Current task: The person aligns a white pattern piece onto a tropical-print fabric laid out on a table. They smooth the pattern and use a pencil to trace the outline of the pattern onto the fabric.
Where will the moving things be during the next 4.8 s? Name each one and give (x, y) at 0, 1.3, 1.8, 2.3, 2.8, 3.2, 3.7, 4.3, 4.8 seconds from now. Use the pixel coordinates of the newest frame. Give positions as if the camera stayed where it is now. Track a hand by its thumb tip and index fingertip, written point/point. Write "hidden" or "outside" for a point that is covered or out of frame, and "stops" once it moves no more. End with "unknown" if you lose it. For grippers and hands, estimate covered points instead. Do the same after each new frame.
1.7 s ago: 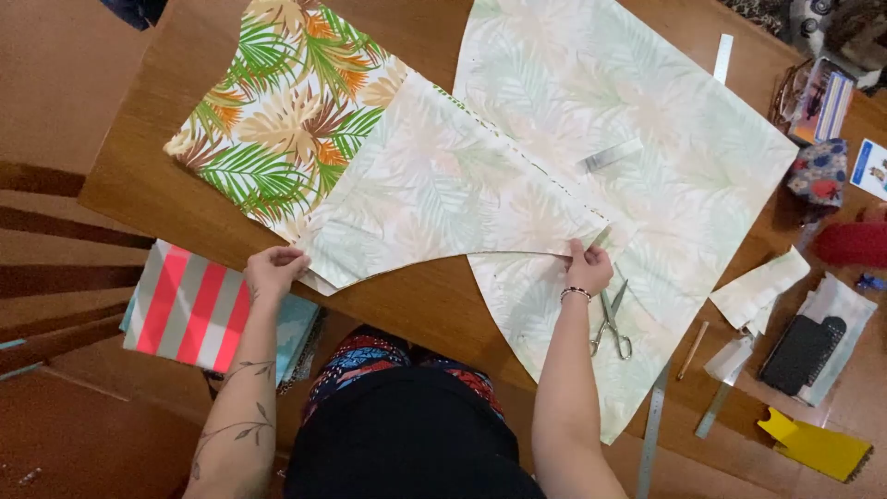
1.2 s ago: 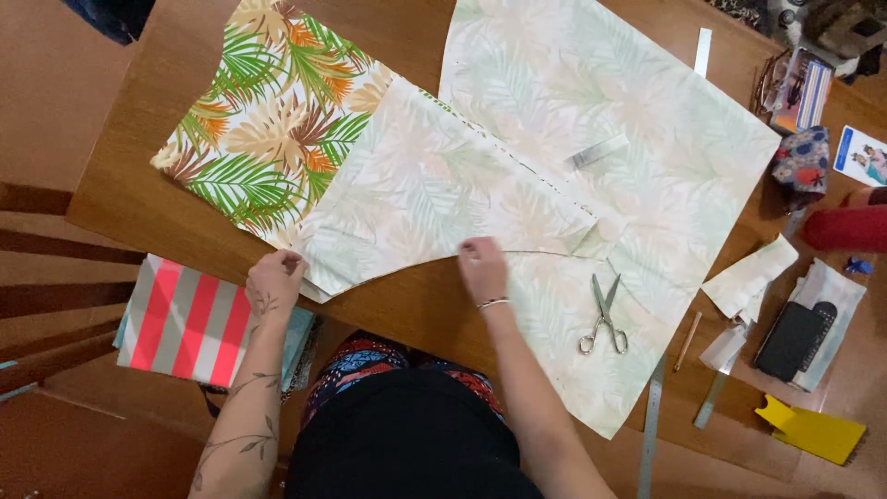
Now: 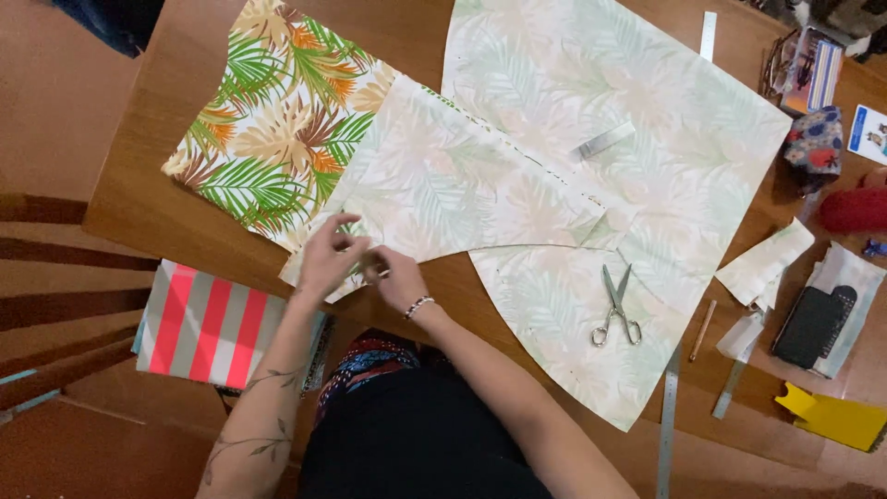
tapered cut piece of leaf-print fabric with white reverse: (432, 187) (511, 200) (382, 210) (529, 199) (491, 203) (467, 212) (460, 214) stops
left hand: (373, 243)/(362, 219) (438, 176)/(434, 175) (380, 192)/(427, 194) (416, 230)/(414, 222) (405, 216)/(400, 211) (413, 240)/(409, 231) (403, 231)/(404, 225) (394, 273)/(398, 274) (385, 295)/(400, 280)
right hand: (366, 274)/(365, 259) (484, 234)/(495, 218) (435, 200)/(412, 194) (669, 237)/(672, 238) (453, 254)/(453, 244) (441, 266)/(445, 256) (482, 256)/(487, 233) (487, 255)/(499, 232) (488, 255)/(502, 230)

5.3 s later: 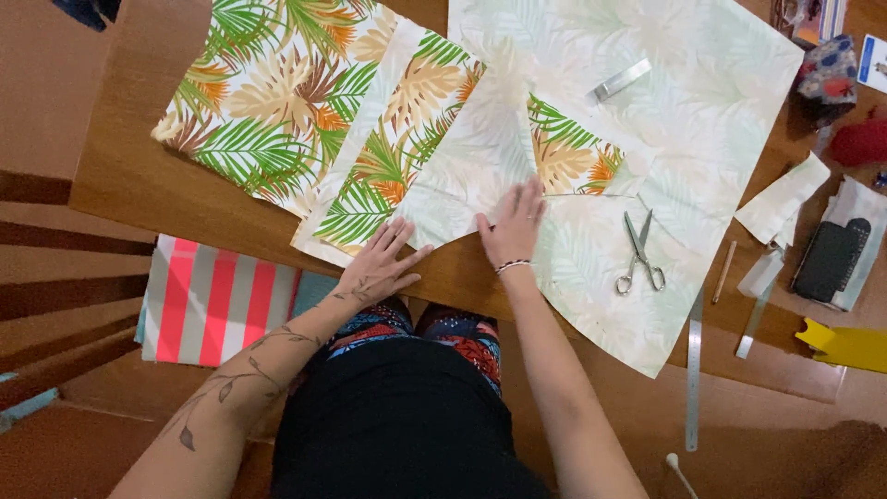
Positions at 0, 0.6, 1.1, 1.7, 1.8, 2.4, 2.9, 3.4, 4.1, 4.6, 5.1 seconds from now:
tapered cut piece of leaf-print fabric with white reverse: (474, 164) (472, 161) (471, 158) (479, 163) (480, 163) (490, 144) (492, 151) (488, 159) (486, 155) stops
left hand: (427, 277)/(434, 247) (428, 276)/(437, 246) (436, 245)/(421, 239) (439, 243)/(476, 185) (437, 241)/(479, 184) (436, 245)/(477, 191) (436, 244)/(484, 185) (439, 240)/(438, 215) (425, 250)/(428, 232) (414, 243)/(425, 216) (420, 240)/(404, 198)
right hand: (476, 215)/(516, 183) (466, 182)/(487, 149) (469, 164)/(509, 135) (474, 113)/(505, 82) (471, 102)/(506, 71) (476, 160)/(516, 134) (510, 215)/(547, 194) (462, 264)/(444, 247) (455, 265)/(435, 255) (446, 254)/(424, 243) (441, 210)/(422, 182)

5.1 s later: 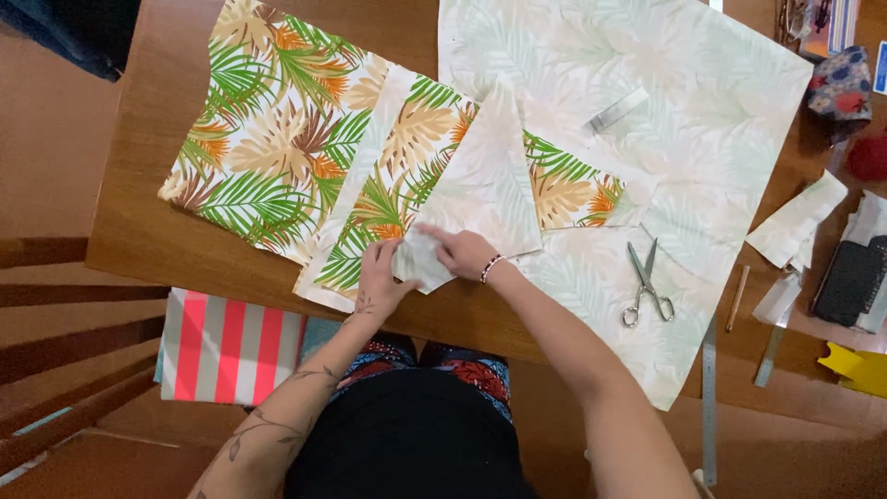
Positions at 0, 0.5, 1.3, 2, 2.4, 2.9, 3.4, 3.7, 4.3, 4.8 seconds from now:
tapered cut piece of leaf-print fabric with white reverse: (482, 191) (484, 194) (475, 202) (509, 244) (511, 244) (514, 241) (517, 237) (518, 233) stops
left hand: (419, 281)/(401, 242) (415, 255)/(419, 252) (458, 282)/(447, 222) (426, 219)/(425, 210) (427, 239)/(409, 224) (426, 232)/(408, 226) (453, 227)/(439, 218) (503, 321)/(522, 286) (496, 308)/(517, 270) (501, 310)/(518, 267)
right hand: (439, 252)/(419, 224) (438, 212)/(447, 213) (465, 246)/(457, 229) (570, 213)/(591, 206) (586, 212)/(601, 205) (592, 208)/(596, 208) (598, 203)/(606, 206) (605, 200)/(613, 203) (601, 198)/(612, 199) (608, 203)/(629, 196)

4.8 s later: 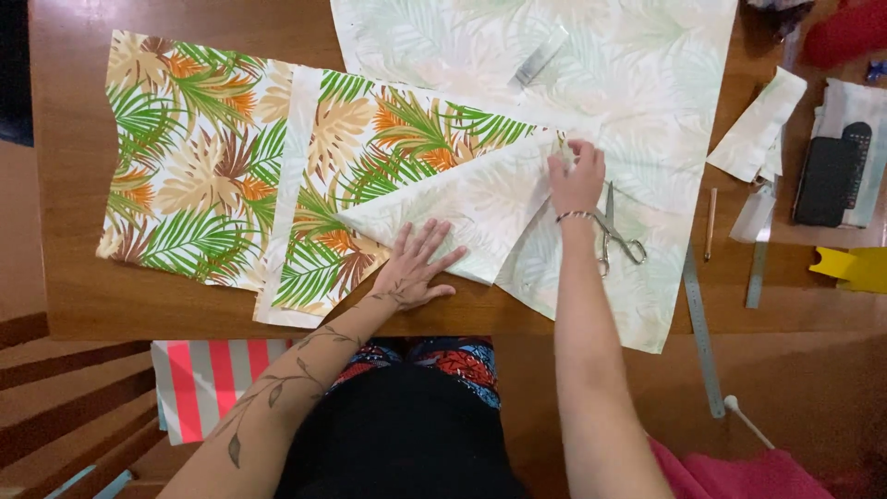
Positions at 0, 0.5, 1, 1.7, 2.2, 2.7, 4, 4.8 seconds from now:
tapered cut piece of leaf-print fabric with white reverse: (464, 208) (467, 209) (467, 210) (459, 210) (463, 208) (434, 208) (395, 216) (399, 211)
left hand: (459, 294)/(468, 247) (460, 293)/(467, 245) (454, 273)/(464, 245) (449, 282)/(469, 237) (468, 271)/(489, 252) (430, 179)/(440, 184) (438, 212)/(442, 195) (429, 240)/(429, 156)
right hand: (549, 159)/(569, 147) (474, 250)/(485, 219) (484, 233)/(512, 202) (479, 228)/(520, 190) (530, 227)/(524, 192) (528, 219)/(524, 220) (481, 221)/(496, 217) (492, 226)/(498, 215)

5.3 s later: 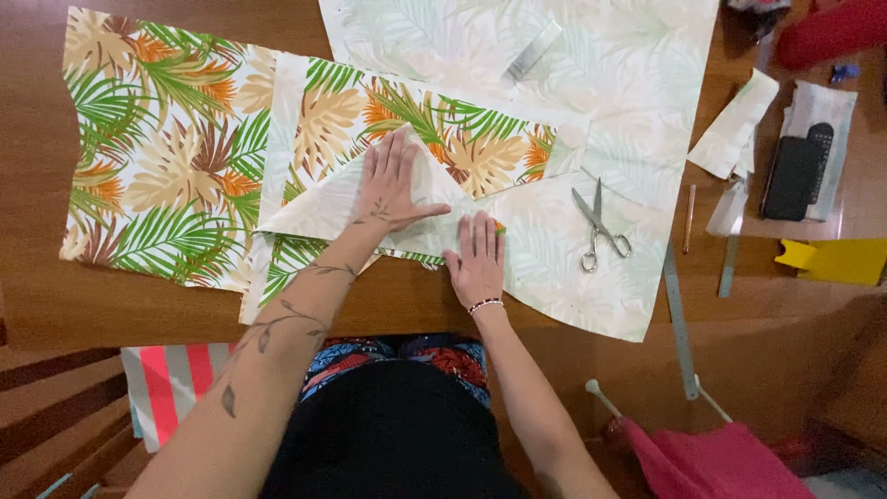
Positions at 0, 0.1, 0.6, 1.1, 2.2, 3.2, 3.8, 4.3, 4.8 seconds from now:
left hand: (451, 213)/(415, 144) (451, 218)/(420, 145) (450, 223)/(420, 141) (426, 193)/(412, 140) (337, 229)/(261, 208) (413, 243)/(368, 180) (371, 192)/(361, 172) (369, 193)/(356, 169) (385, 195)/(398, 168)
right hand: (445, 250)/(464, 217) (447, 253)/(467, 219) (447, 241)/(468, 214) (382, 159)/(393, 123) (371, 172)/(393, 128) (442, 244)/(467, 204) (480, 238)/(488, 221) (474, 242)/(478, 233) (471, 229)/(488, 217)

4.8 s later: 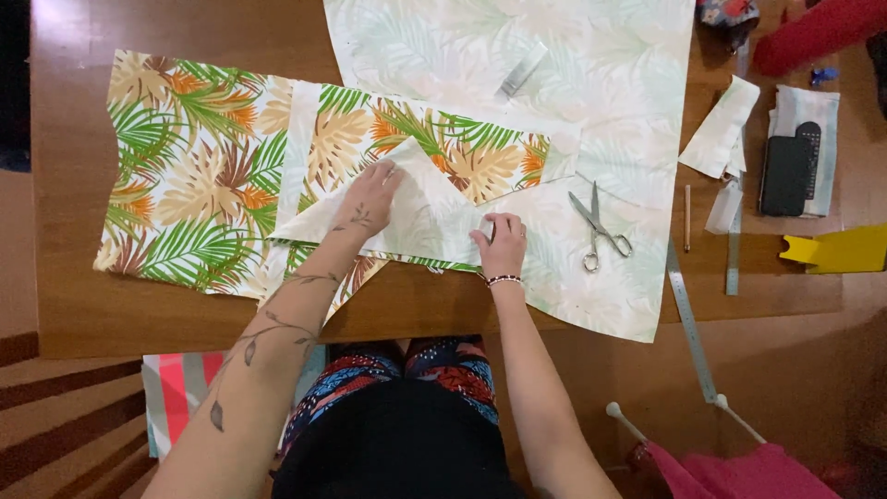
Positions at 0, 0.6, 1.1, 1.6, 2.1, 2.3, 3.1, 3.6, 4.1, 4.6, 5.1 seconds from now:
tapered cut piece of leaf-print fabric with white reverse: (398, 211) (398, 210) (392, 206) (382, 198) (383, 184) (383, 186) (405, 204) (402, 209) stops
left hand: (390, 203)/(401, 177) (433, 210)/(406, 148) (462, 272)/(467, 216) (405, 197)/(390, 199) (388, 173)/(378, 180) (387, 176)/(377, 176) (386, 155)/(400, 166) (441, 225)/(412, 151) (444, 220)/(412, 140) (441, 211)/(406, 163) (429, 230)/(396, 178)
right hand: (472, 232)/(487, 220) (469, 236)/(488, 229) (458, 210)/(484, 191) (433, 150)/(434, 152) (428, 169)/(436, 162) (428, 167)/(437, 160) (474, 196)/(462, 195) (495, 204)/(486, 200) (447, 256)/(470, 215) (440, 262)/(469, 217) (466, 238)/(475, 219)

